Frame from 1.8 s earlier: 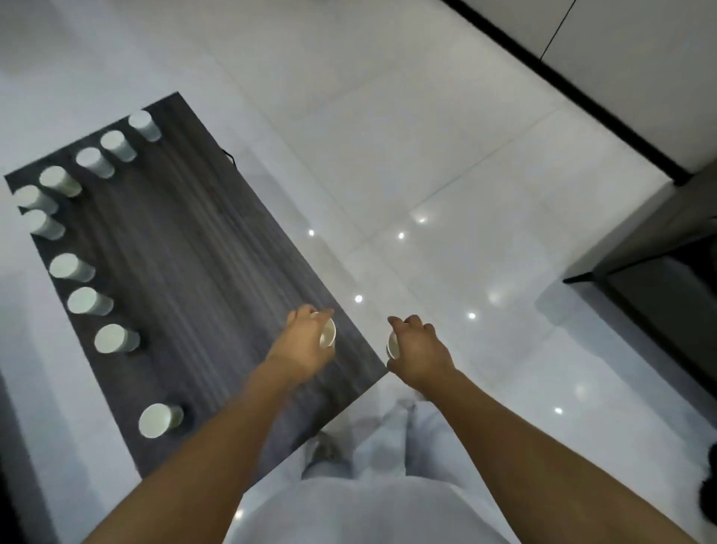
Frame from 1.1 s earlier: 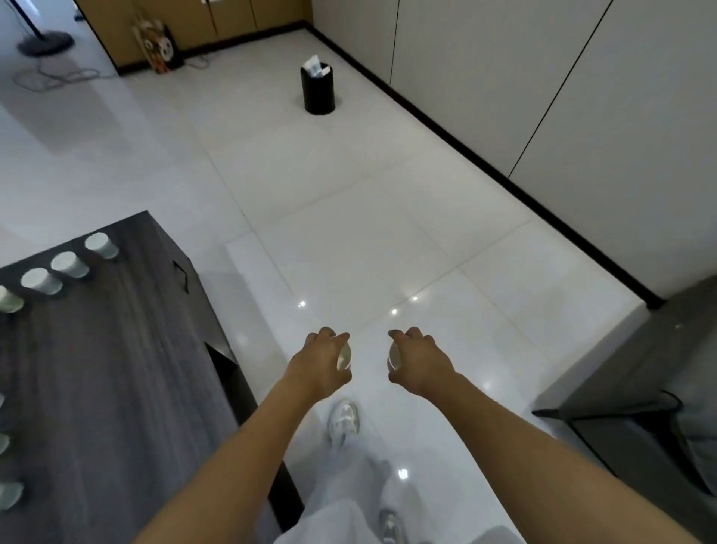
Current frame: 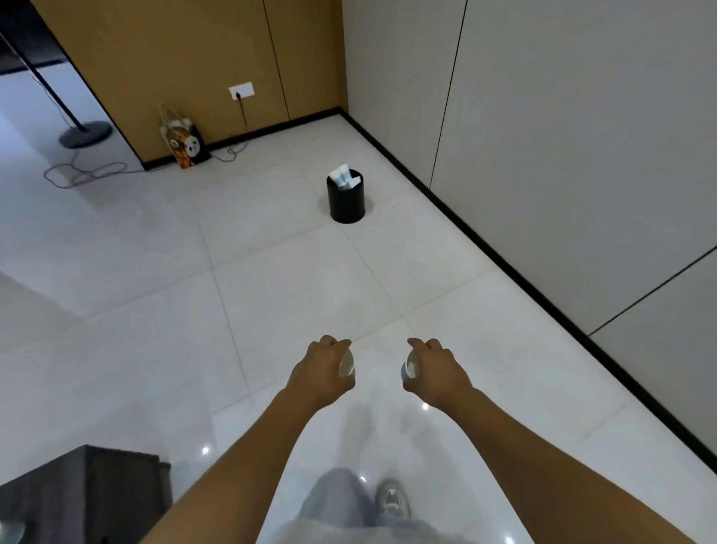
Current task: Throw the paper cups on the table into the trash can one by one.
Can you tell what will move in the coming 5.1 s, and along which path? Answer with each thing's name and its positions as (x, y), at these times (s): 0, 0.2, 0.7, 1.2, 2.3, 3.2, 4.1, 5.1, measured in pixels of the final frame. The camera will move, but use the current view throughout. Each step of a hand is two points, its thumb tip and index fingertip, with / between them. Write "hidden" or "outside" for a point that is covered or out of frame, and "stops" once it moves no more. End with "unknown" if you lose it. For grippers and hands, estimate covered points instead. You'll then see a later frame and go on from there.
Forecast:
white paper cup: (345, 363) (350, 297) (348, 182) (364, 117) (325, 91) (332, 164) hidden (346, 79)
white paper cup: (410, 367) (404, 299) (386, 183) (393, 117) (344, 93) (340, 167) (334, 177) (334, 177)
left hand: (352, 373)/(347, 336) (359, 302)/(353, 277) (353, 181)/(350, 166) (369, 118)/(364, 111) (328, 95)/(319, 98) (335, 165)/(326, 166) (319, 133)/(310, 135) (324, 113)/(315, 122)
right hand: (405, 381)/(409, 340) (400, 309)/(404, 280) (383, 189)/(386, 172) (391, 120)/(391, 110) (345, 90)/(341, 91) (340, 164)/(335, 164) (321, 131)/(314, 131) (319, 109)/(303, 114)

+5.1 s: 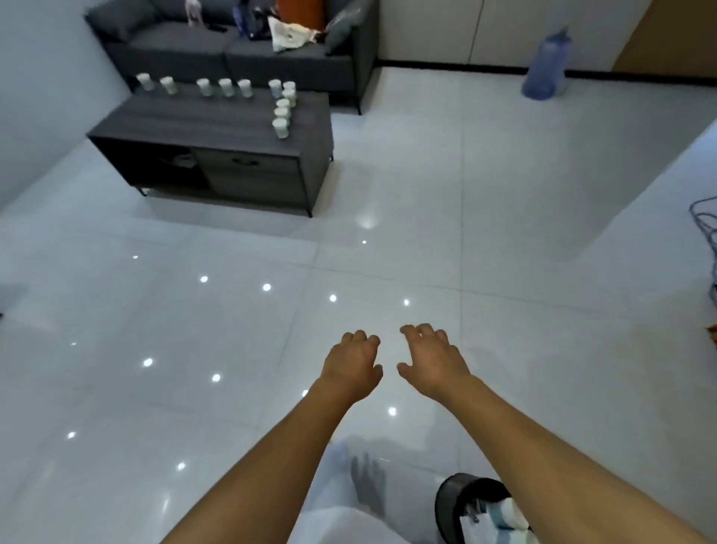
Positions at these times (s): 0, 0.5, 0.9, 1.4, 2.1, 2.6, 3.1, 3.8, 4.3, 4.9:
left hand: (381, 360)/(375, 337) (192, 265)/(188, 254) (164, 195)/(161, 186) (111, 150)/(108, 147) (36, 102)/(34, 101) (11, 77)/(11, 79) outside (37, 29)/(45, 30) (76, 14)/(87, 17) (122, 12)/(133, 16)
right hand: (398, 359)/(403, 325) (220, 266)/(221, 242) (191, 195)/(192, 178) (139, 149)/(139, 138) (61, 101)/(63, 96) (33, 78)/(39, 75) (15, 61)/(26, 60) (51, 37)/(65, 37) (78, 24)/(93, 27) (116, 23)/(125, 29)

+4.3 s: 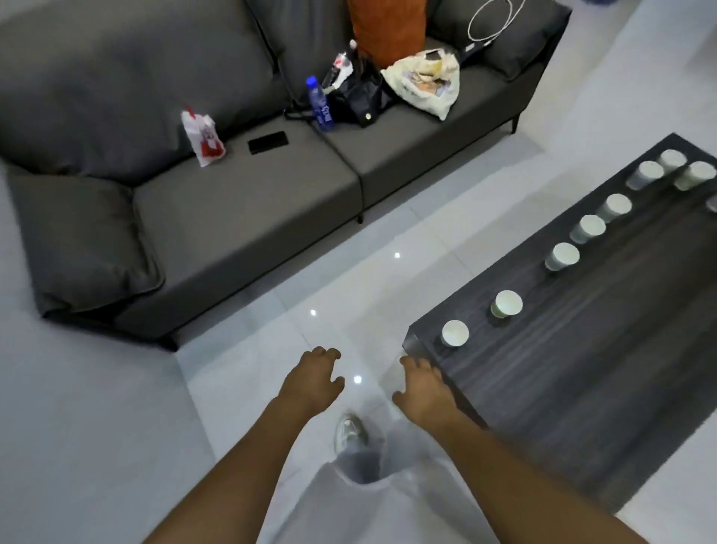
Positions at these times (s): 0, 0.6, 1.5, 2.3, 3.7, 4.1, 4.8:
white paper cup with green print: (506, 304) (506, 304) (506, 304) (504, 307) (589, 48) (680, 14) outside
white paper cup: (455, 334) (455, 334) (455, 334) (448, 328) (604, 76) (687, 48) outside
left hand: (342, 371)/(337, 347) (395, 263)/(400, 250) (506, 254)/(516, 259) (490, 303)/(513, 321) (588, 48)/(612, 41) (682, 12)/(705, 5) outside
right hand: (396, 391)/(403, 359) (424, 301)/(441, 293) (475, 292)/(494, 312) (451, 314)/(464, 336) (598, 68)/(627, 68) (678, 41)/(705, 43) outside

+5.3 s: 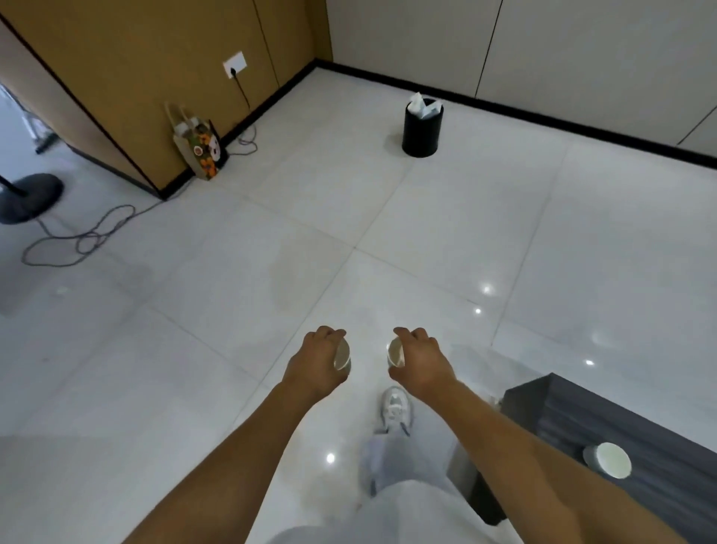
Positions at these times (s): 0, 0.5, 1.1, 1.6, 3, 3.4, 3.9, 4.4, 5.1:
white paper cup with green print: (341, 356) (362, 184) (369, 77) (400, 29) (407, 73) (412, 94) (416, 105) (416, 79) (416, 79)
white paper cup: (397, 354) (402, 202) (401, 107) (426, 59) (417, 85) (414, 107) (417, 121) stops
left hand: (348, 363)/(343, 326) (367, 189)/(363, 168) (371, 81)/(372, 69) (403, 32)/(400, 25) (411, 71)/(400, 73) (414, 92)/(404, 93) (421, 102)/(408, 104) (418, 54)/(410, 53) outside
right hand: (393, 367)/(396, 330) (397, 195)/(401, 174) (393, 89)/(402, 77) (421, 39)/(428, 30) (415, 66)/(412, 63) (413, 88)/(407, 88) (419, 101)/(407, 102) (425, 48)/(420, 46) (433, 2)/(444, 1)

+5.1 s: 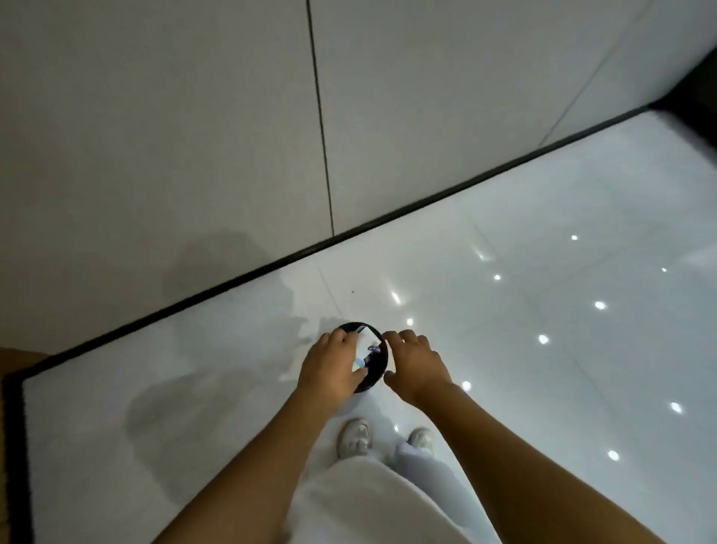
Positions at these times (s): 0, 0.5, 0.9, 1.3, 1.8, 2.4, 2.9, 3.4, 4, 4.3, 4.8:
left hand: (366, 363)/(358, 331) (587, 527)/(587, 480) outside outside outside outside outside outside outside outside outside
right hand: (388, 368)/(386, 330) outside/(646, 523) outside outside outside outside outside outside outside outside outside

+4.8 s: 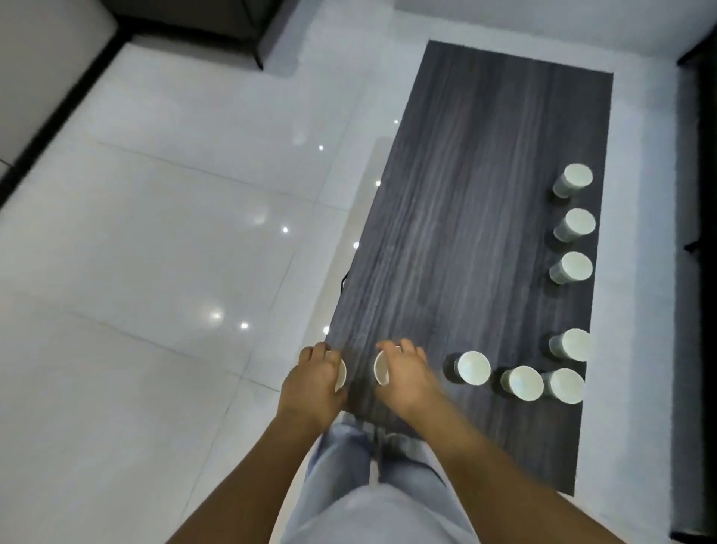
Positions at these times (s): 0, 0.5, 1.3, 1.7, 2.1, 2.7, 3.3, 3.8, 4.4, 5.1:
white paper cup: (336, 372) (112, 474) outside outside outside outside outside outside outside outside
white paper cup: (384, 368) (164, 434) outside outside outside outside outside outside outside outside
left hand: (350, 380)/(342, 343) (126, 482)/(90, 441) outside outside outside outside outside outside outside outside
right hand: (378, 382)/(378, 340) (172, 459)/(148, 404) outside outside outside outside outside outside outside outside

